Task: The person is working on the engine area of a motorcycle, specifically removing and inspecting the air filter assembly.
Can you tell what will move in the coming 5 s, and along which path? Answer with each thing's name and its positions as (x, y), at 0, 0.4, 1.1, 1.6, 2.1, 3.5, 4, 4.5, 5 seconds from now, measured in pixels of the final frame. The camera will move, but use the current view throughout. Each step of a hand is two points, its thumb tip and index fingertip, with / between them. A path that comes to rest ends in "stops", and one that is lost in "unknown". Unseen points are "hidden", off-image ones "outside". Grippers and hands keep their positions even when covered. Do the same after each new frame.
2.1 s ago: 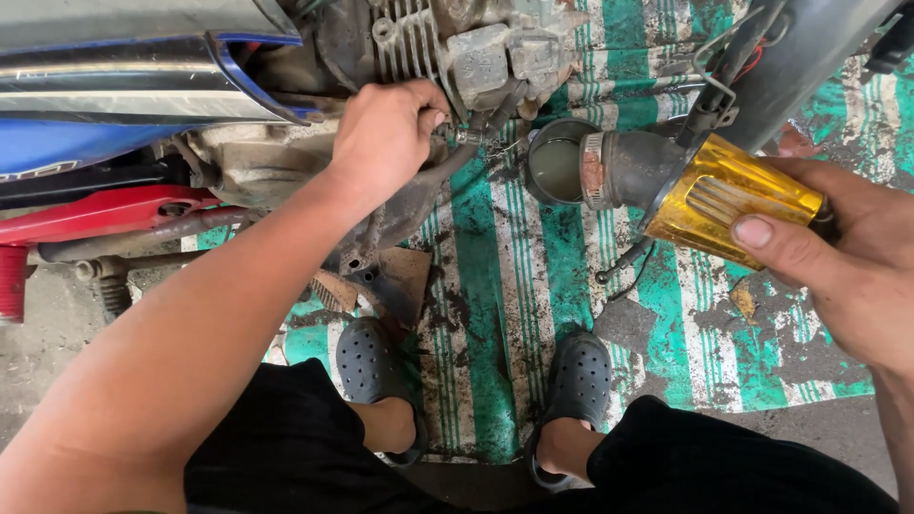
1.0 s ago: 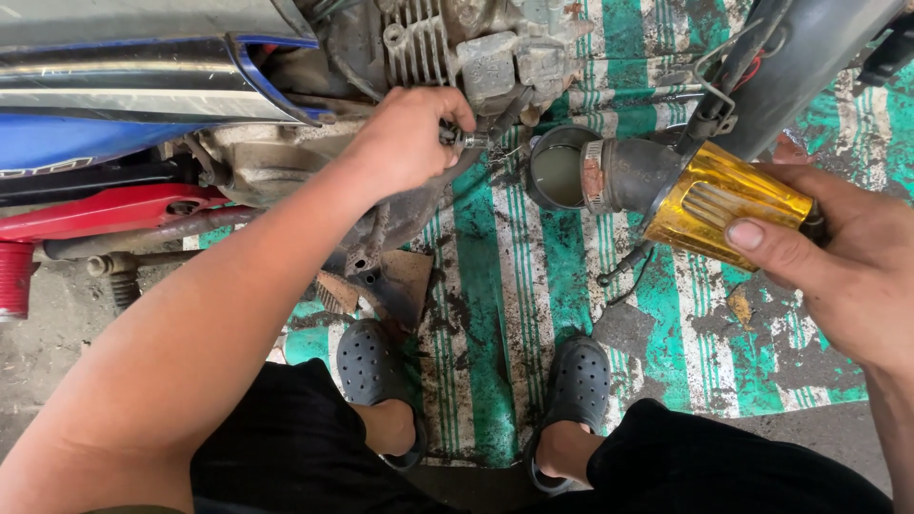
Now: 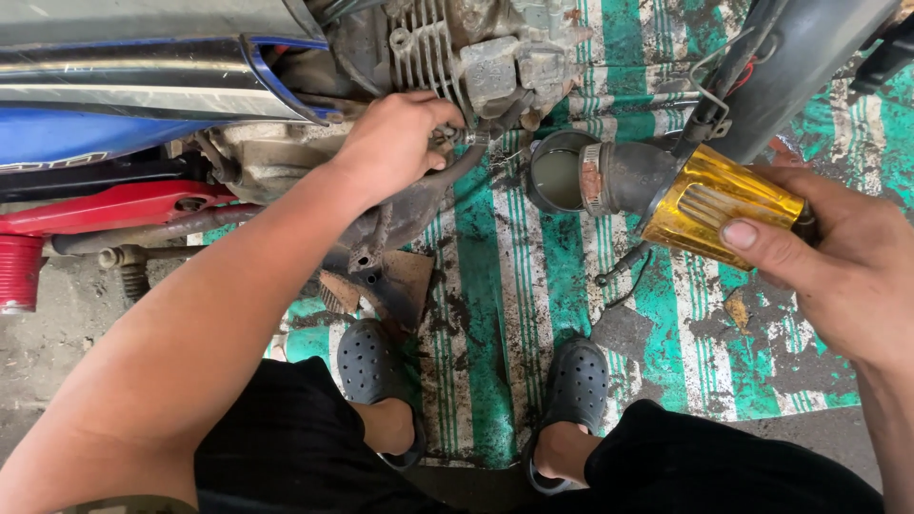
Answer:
gold cone air filter with rubber elbow: (700, 200) (700, 198) (706, 199) (700, 198) (699, 197) (699, 188) (685, 190) (678, 196) (688, 190)
left hand: (438, 171)/(459, 130) (443, 132)/(464, 128) (438, 119)/(463, 118) (459, 131)/(464, 124) (467, 112)/(462, 111) (439, 170)/(432, 158) (462, 143)/(447, 127) (456, 139)/(454, 130) (456, 139)/(450, 124)
right hand: (735, 223)/(738, 173) (734, 221)/(738, 175) (740, 223)/(745, 175) (734, 221)/(738, 176) (737, 218)/(734, 169) (731, 206)/(738, 172) (714, 210)/(732, 171) (707, 215)/(715, 180) (715, 202)/(729, 171)

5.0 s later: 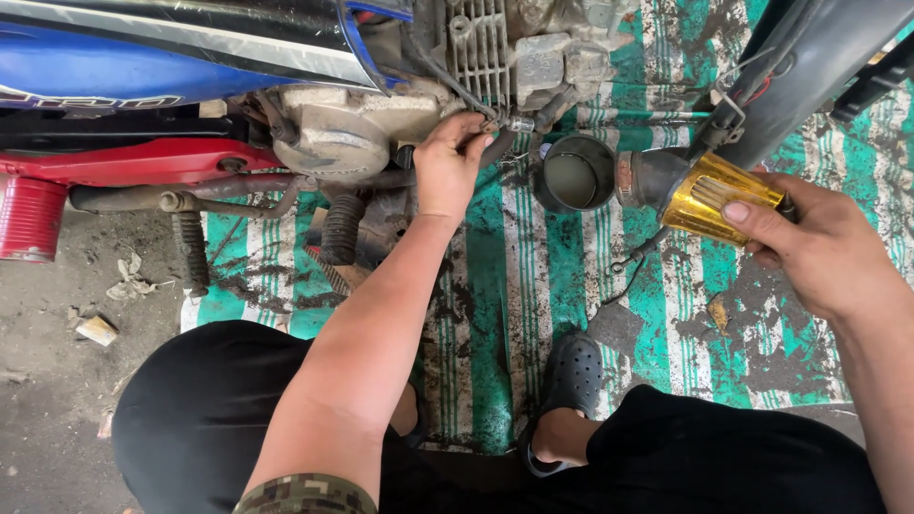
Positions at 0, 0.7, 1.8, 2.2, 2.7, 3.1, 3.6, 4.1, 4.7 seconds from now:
gold cone air filter with rubber elbow: (704, 196) (705, 195) (709, 190) (704, 193) (662, 207) (650, 229) (654, 251) (664, 261) (654, 263)
left hand: (486, 135)/(482, 119) (481, 129)/(483, 118) (466, 168)/(463, 142) (450, 247)/(472, 254) (483, 228)/(491, 181) (474, 164)/(475, 113) (480, 161)/(483, 94) (484, 150)/(479, 78) (510, 147)/(474, 71)
right hand: (731, 206)/(739, 181) (731, 208)/(744, 179) (730, 200)/(744, 177) (726, 205)/(738, 182) (677, 219)/(699, 188) (668, 251)/(670, 195) (678, 287)/(674, 218) (685, 292)/(684, 231) (679, 297)/(682, 229)

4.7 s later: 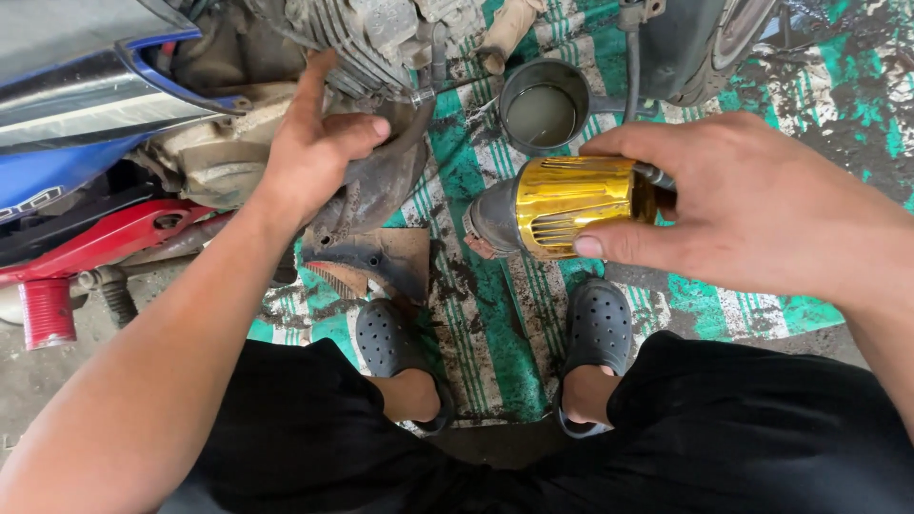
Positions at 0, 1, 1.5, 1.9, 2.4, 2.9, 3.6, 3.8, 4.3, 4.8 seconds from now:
gold cone air filter with rubber elbow: (563, 208) (566, 214) (563, 215) (537, 235) (512, 280) (541, 238) (550, 212) (539, 214) (521, 239) (565, 288)
left hand: (387, 125)/(335, 54) (273, 25)/(266, 7) (267, 36)/outside (254, 47)/(261, 11) (256, 45)/(251, 0) (368, 94)/(339, 65) (394, 187)/(402, 141) (360, 175)/(382, 141) (346, 109)/(330, 71) (374, 144)/(337, 132)
right hand: (591, 243)/(596, 155) (590, 245)/(588, 158) (588, 252)/(586, 161) (558, 279)/(566, 216) (527, 321)/(572, 271) (567, 248)/(574, 199) (563, 222)/(571, 178) (551, 225)/(558, 184) (539, 262)/(542, 221) (592, 327)/(593, 277)

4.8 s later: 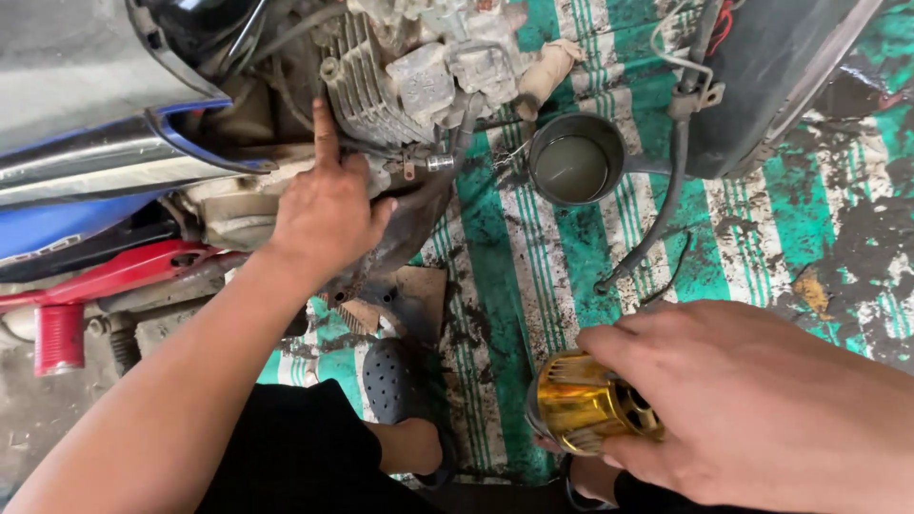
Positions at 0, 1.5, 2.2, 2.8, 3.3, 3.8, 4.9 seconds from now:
gold cone air filter with rubber elbow: (583, 404) (622, 290) (627, 291) (616, 289) (606, 287) (534, 263) (462, 366)
left hand: (393, 210)/(357, 194) (407, 399)/(437, 343) (392, 375)/(417, 325) (364, 341)/(385, 290) (379, 316)/(397, 267) (419, 338)/(437, 258) (443, 360)/(458, 348)
right hand: (610, 459)/(615, 394) (599, 324)/(601, 259) (611, 322)/(595, 256) (593, 318)/(594, 261) (589, 323)/(588, 267) (485, 310)/(498, 238) (463, 354)/(455, 338)

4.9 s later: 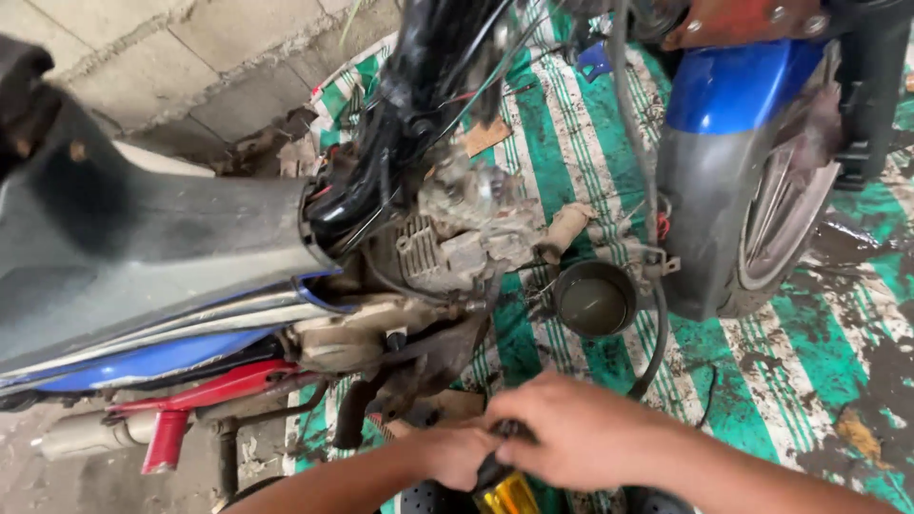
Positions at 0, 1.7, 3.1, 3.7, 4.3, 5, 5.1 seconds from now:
gold cone air filter with rubber elbow: (504, 490) hidden (516, 458) stops
small dark metal part: (510, 428) hidden hidden hidden (623, 451) (648, 445) (650, 447)
left hand: (485, 477)/(499, 467) (439, 295)/(386, 291) (462, 276)/(410, 225) (425, 345)/(427, 300) (449, 268)/(428, 213) (477, 280)/(431, 213) (472, 283)/(426, 217)
right hand: (501, 457)/(495, 444) (546, 356)/(565, 355) (537, 496)/(522, 483) (553, 470)/(555, 468) (607, 455)/(607, 451) (625, 451)/(628, 448) (628, 452)/(629, 449)

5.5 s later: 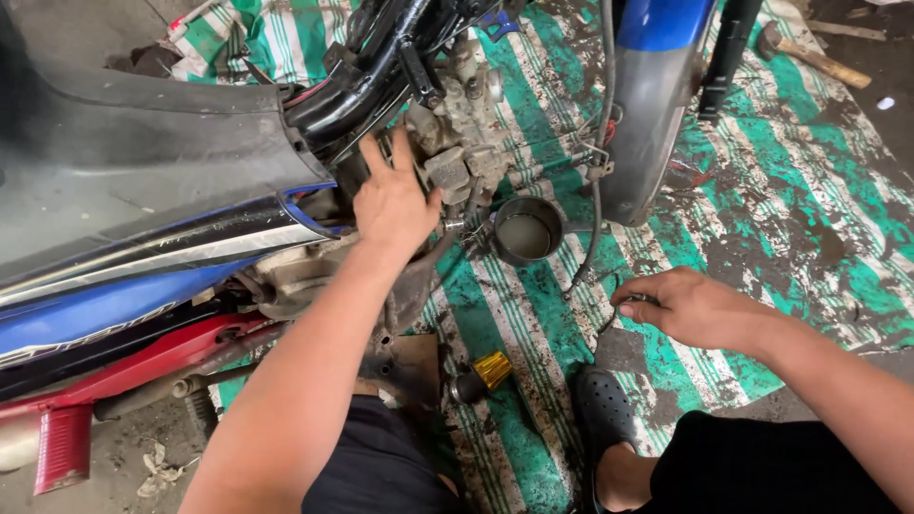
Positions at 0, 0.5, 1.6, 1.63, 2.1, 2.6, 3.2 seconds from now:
cable with silver metal fitting: (454, 226) (458, 224) (471, 201) (470, 204) (459, 224) stops
small dark metal part: (636, 298) (649, 302) (653, 308) (653, 309) (653, 301) (652, 302) (660, 299)
left hand: (439, 193)/(396, 130) (446, 219)/(449, 197) (463, 201)/(468, 191) (462, 202)/(469, 192) (451, 239)/(459, 224) (434, 212)/(409, 136) (442, 207)/(418, 153)
right hand: (623, 307)/(616, 307) (636, 306)/(633, 311) (639, 317)/(638, 323) (639, 318)/(639, 323) (646, 310)/(644, 314) stops

